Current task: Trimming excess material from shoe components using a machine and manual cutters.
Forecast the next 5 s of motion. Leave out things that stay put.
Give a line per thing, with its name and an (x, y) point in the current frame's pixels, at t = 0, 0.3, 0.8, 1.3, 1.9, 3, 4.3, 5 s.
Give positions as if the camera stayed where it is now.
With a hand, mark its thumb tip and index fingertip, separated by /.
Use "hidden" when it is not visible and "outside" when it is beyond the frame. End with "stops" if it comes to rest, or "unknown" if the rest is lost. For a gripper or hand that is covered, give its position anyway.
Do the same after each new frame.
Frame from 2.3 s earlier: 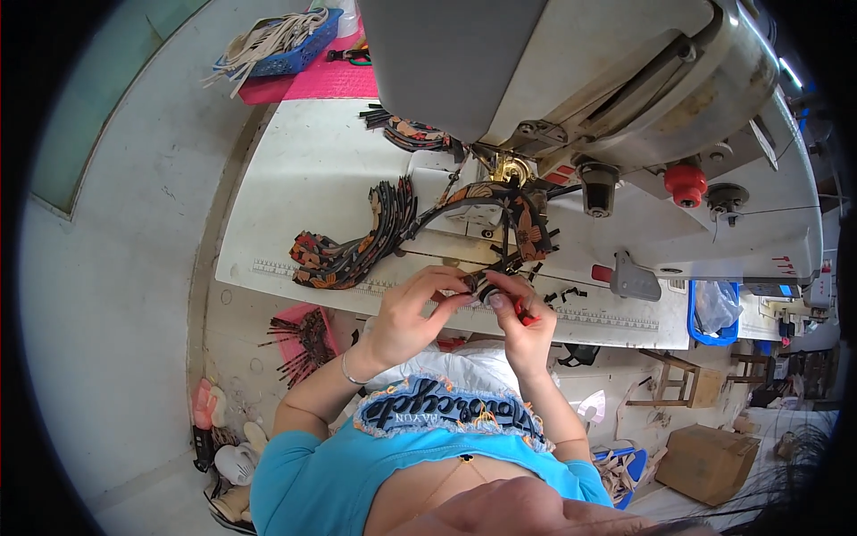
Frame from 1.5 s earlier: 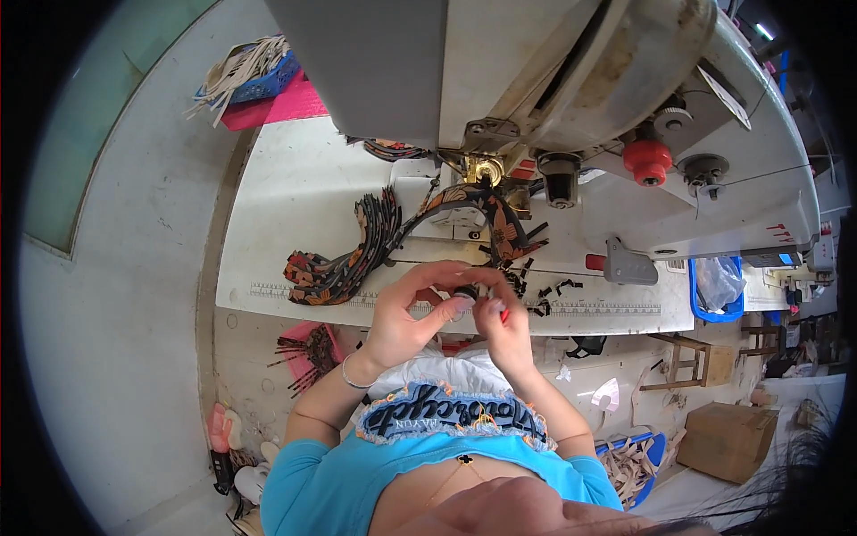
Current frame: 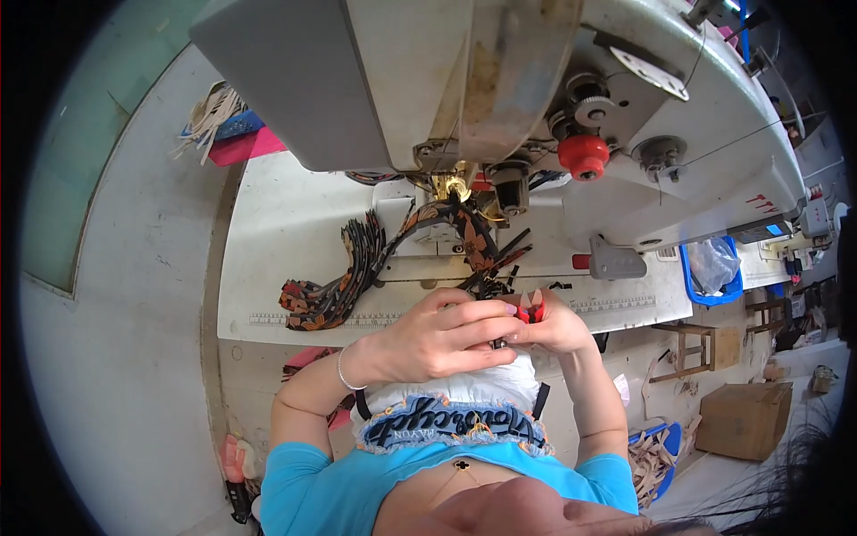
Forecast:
red thread snips: (529, 312) (547, 300) (538, 201) (495, 193) (505, 227) (492, 235) stops
curved floral shoe strap: (453, 212) (453, 212) (445, 215) (414, 217) (420, 212) (432, 211) stops
small black loop with buckle: (501, 340) (514, 319) hidden hidden hidden hidden hidden hidden
left hand: (483, 357)/(512, 355) (482, 338)/(503, 306) (431, 208)/(463, 217) (415, 225)/(425, 233) (420, 238)/(430, 227) (423, 219)/(418, 187) (421, 220)/(422, 191) (422, 220)/(424, 194)
right hand: (503, 332)/(496, 328) (519, 311)/(516, 305) (497, 196)/(496, 196) (463, 187)/(476, 181) (474, 220)/(475, 205) (471, 220)/(462, 204) (470, 231)/(468, 212) (476, 222)/(475, 208)

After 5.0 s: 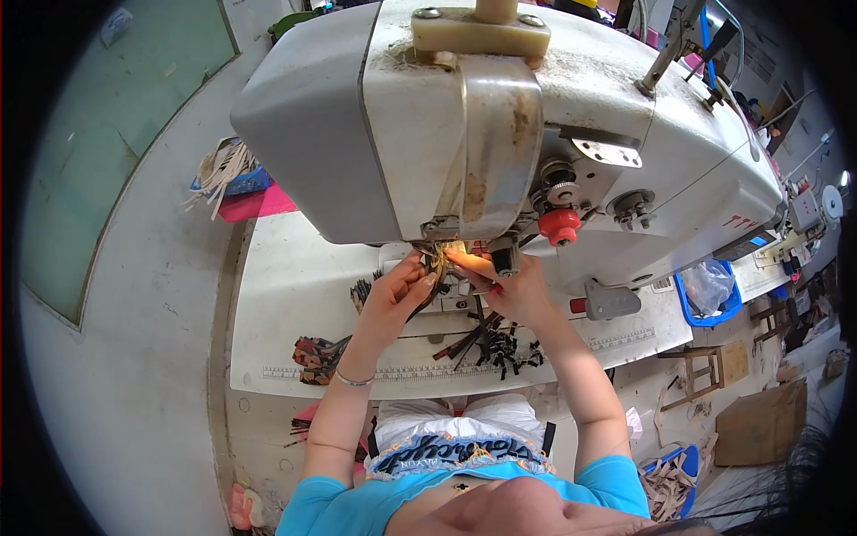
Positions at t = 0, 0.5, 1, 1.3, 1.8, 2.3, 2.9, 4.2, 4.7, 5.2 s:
red thread snips: (493, 285) (500, 287) (493, 287) (482, 288) (487, 289) (489, 283) (477, 284) (488, 294) (487, 290) (522, 256)
curved floral shoe strap: (434, 265) (436, 263) (433, 267) (436, 266) (435, 262) (436, 256) (435, 254) (440, 254) (436, 253) (413, 242)
left hand: (427, 280)/(428, 255) (430, 271)/(435, 258) (429, 274)/(429, 248) (428, 275)/(435, 262) (430, 276)/(435, 262) (432, 264)/(433, 277) (430, 264)/(429, 265) (425, 272)/(424, 279) (425, 262)/(427, 268) (396, 217)/(394, 205)
right hand: (477, 278)/(476, 266) (473, 280)/(481, 274) (461, 277)/(450, 279) (457, 276)/(443, 288) (458, 275)/(446, 287) (457, 270)/(460, 281) (463, 273)/(462, 259) (480, 286)/(474, 262) (473, 282)/(453, 258) (503, 242)/(499, 245)

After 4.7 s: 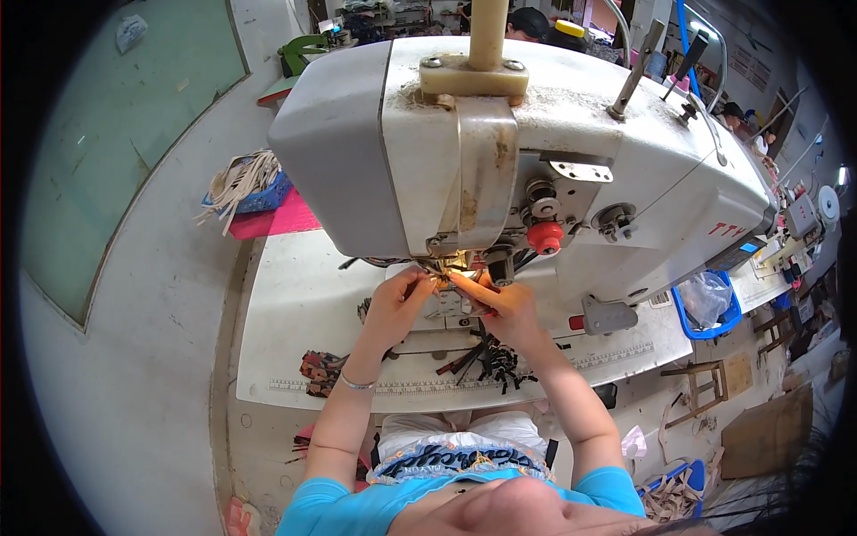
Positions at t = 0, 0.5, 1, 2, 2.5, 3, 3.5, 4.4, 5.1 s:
red thread snips: (487, 307) (520, 274) (533, 268) (504, 319) (490, 308) (478, 317) (486, 298) (479, 316) (466, 339)
curved floral shoe strap: (439, 272) (417, 262) (399, 286) (445, 295) (453, 293) (449, 294) (449, 292) hidden hidden
left hand: (429, 281)/(430, 287) (401, 238)/(399, 227) (412, 284)/(416, 296) (450, 314)/(464, 320) (442, 286)/(449, 296) (438, 281)/(438, 297) (423, 300)/(435, 315) (397, 280)/(394, 288) (414, 352)/(401, 338)
right hand: (474, 299)/(455, 276) (502, 261)/(498, 264) (508, 250)/(497, 262) (476, 325)/(483, 321) (465, 306)/(472, 318) (451, 315)/(454, 316) (458, 296)/(461, 297) (454, 311)/(446, 314) (443, 331)/(437, 328)

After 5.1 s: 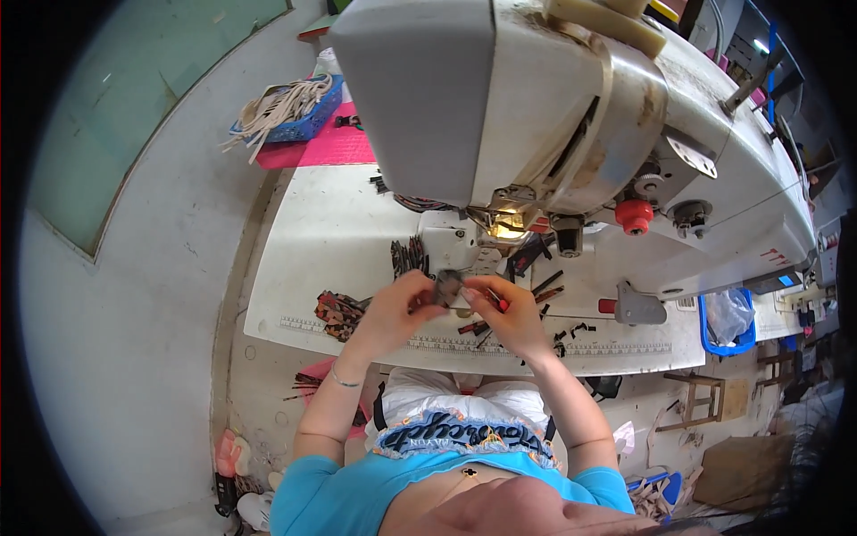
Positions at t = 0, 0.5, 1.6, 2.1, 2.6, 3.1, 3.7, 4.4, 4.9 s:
red thread snips: (498, 301) (519, 269) (547, 244) (549, 255) (551, 267) (491, 319) (502, 315) (498, 315) (489, 315)
curved floral shoe strap: hidden hidden hidden hidden (356, 238) (385, 320) (364, 310) (367, 312) (330, 276)
curved floral shoe strap: (442, 289) (461, 277) (456, 263) stops
small black loop with buckle: hidden hidden hidden hidden hidden hidden (340, 295) (344, 297) (378, 316)
left hand: (440, 306)/(428, 290) (473, 233)/(473, 244) (450, 195)/(455, 199) (434, 151)/(444, 142) (378, 277)/(377, 272) (398, 326)/(406, 296) (308, 340)/(335, 319) (319, 351)/(336, 329) (349, 359)/(343, 327)
right hand: (476, 289)/(469, 285) (491, 256)/(483, 276) (545, 219)/(531, 234) (527, 197)/(526, 205) (519, 268)/(514, 278) (459, 327)/(463, 332) (467, 321)/(481, 329) (464, 319)/(481, 326) (454, 303)/(441, 301)

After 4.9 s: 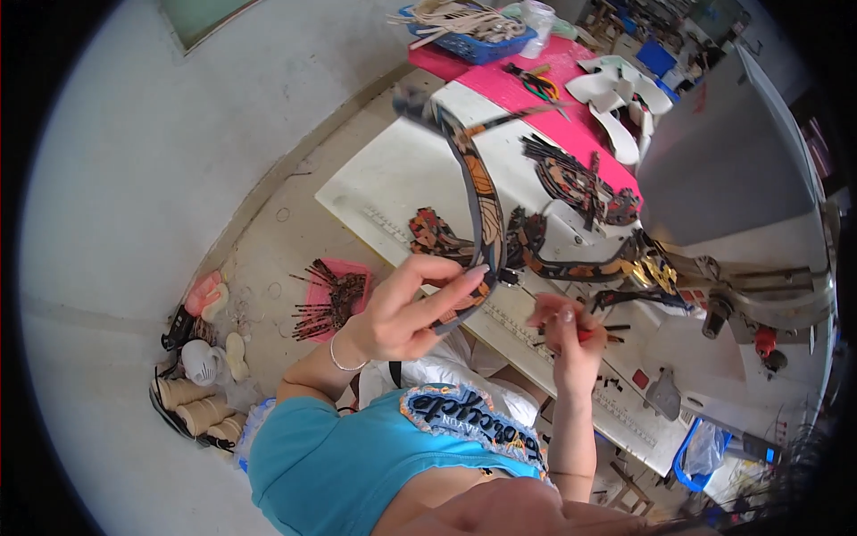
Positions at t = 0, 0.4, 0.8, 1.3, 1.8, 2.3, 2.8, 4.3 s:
red thread snips: (584, 334) (565, 336) (543, 350) (548, 335) (552, 339) (556, 343) (556, 339) (564, 365)
curved floral shoe strap: (485, 208) (512, 271) (505, 285) (515, 295) (520, 297) (518, 298) (521, 298) (457, 141)
small black loop with buckle: (510, 277) (523, 324) (524, 334) (525, 348) (525, 362) (521, 361) (522, 362) (492, 153)
left hand: (443, 299)/(473, 268) (476, 327)/(499, 313) (493, 313)/(501, 306) (500, 322)/(504, 314) (504, 324)/(506, 317) (503, 324)/(505, 321) (503, 328)/(505, 324) (464, 143)/(468, 147)
right hand: (563, 304)/(547, 293) (534, 315)/(521, 311) (515, 343)/(519, 329) (527, 344)/(555, 318) (535, 347)/(559, 324) (532, 347)/(557, 324) (536, 341)/(559, 321) (569, 371)/(561, 351)

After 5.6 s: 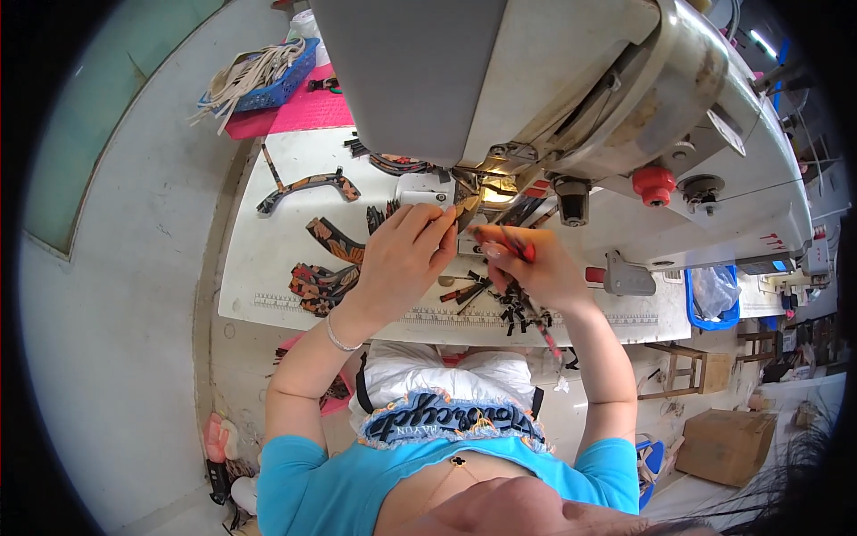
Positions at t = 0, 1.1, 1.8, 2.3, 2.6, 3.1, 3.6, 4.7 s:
red thread snips: (517, 248) (507, 229) (563, 228) (586, 208) (571, 220) (574, 244) (531, 273) (525, 253)
curved floral shoe strap: (453, 220) (432, 238) (452, 224) (456, 234) (465, 246) (453, 238) (442, 240) (451, 237)
thin floral strip: (538, 322) (539, 308) (507, 214) hidden hidden hidden hidden hidden
left hand: (447, 233)/(452, 212) (451, 217)/(450, 231) (460, 206)/(455, 209) (462, 210)/(461, 219) (466, 227)/(461, 242) (442, 225)/(449, 234) (478, 274)/(471, 263) (461, 248)/(452, 220)
right hand: (494, 244)/(484, 226) (476, 231)/(473, 242) (535, 224)/(540, 227) (555, 195)/(559, 203) (541, 199)/(553, 202) (554, 225)/(554, 229) (515, 263)/(515, 263) (498, 238)/(487, 238)

